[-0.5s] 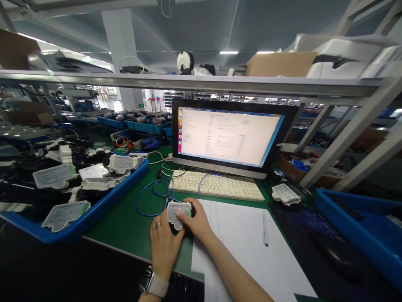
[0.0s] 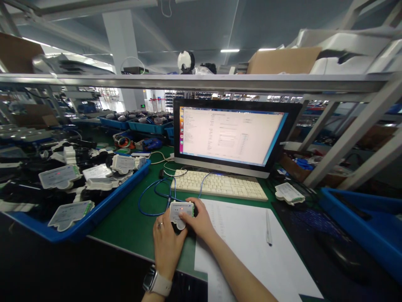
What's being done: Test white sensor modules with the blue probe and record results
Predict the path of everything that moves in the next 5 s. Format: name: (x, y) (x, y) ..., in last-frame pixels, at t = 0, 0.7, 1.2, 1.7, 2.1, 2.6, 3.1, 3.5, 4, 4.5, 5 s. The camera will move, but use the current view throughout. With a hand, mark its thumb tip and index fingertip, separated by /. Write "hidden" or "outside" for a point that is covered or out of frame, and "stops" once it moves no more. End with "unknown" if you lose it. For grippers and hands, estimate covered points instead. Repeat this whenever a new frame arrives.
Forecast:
blue probe with cable: hidden hidden hidden hidden hidden (165, 206) (167, 200) (165, 183) (171, 185) (176, 192) (178, 196)
left hand: (183, 222)/(171, 210) (182, 222)/(171, 209) (182, 222)/(171, 209) (182, 222)/(171, 210) (181, 221)/(170, 210) (172, 198)/(167, 202) (167, 205)/(167, 199) (170, 192)/(165, 186) (175, 192)/(169, 182) (178, 198)/(173, 189) (178, 201)/(176, 193)
right hand: (183, 214)/(186, 202) (183, 214)/(186, 202) (182, 214)/(186, 202) (183, 213)/(185, 202) (187, 208)/(186, 200) (182, 226)/(183, 199) (184, 222)/(186, 195) (184, 221)/(186, 195) (184, 221)/(186, 195) (184, 221)/(186, 195) (187, 220)/(189, 194)

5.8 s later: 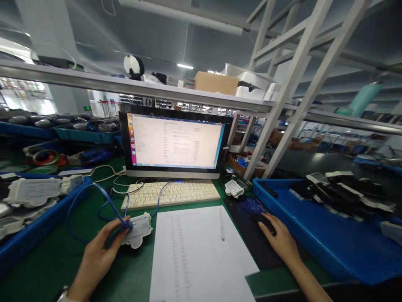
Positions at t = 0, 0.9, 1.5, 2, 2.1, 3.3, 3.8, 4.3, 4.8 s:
blue probe with cable: (126, 224) (126, 227) (127, 227) (126, 227) (126, 227) hidden (97, 253) stops
white pen: (222, 224) (222, 224) (222, 224) (222, 224) (222, 224) (220, 226) (201, 205) (206, 212) (205, 213)
left hand: (128, 235)/(125, 223) (127, 234)/(127, 224) (126, 234)/(128, 224) (126, 234)/(127, 224) (126, 234)/(128, 223) (120, 259)/(119, 238) (181, 287)/(183, 263) stops
right hand: (263, 223)/(264, 215) (259, 226)/(255, 216) (258, 226)/(255, 216) (258, 226)/(255, 216) (259, 226)/(255, 215) (225, 217)/(224, 222) (193, 207)/(194, 209) (197, 212)/(201, 216) (196, 213)/(201, 217)

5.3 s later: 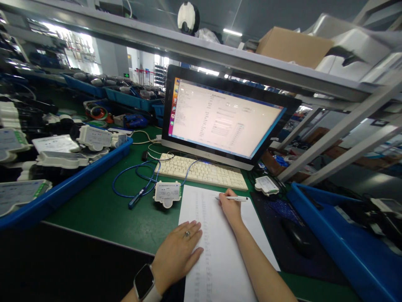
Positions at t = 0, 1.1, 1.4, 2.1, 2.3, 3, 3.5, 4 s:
right hand: (222, 195)/(226, 201) (227, 191)/(229, 197) (227, 191)/(227, 190) (228, 194)/(230, 199) stops

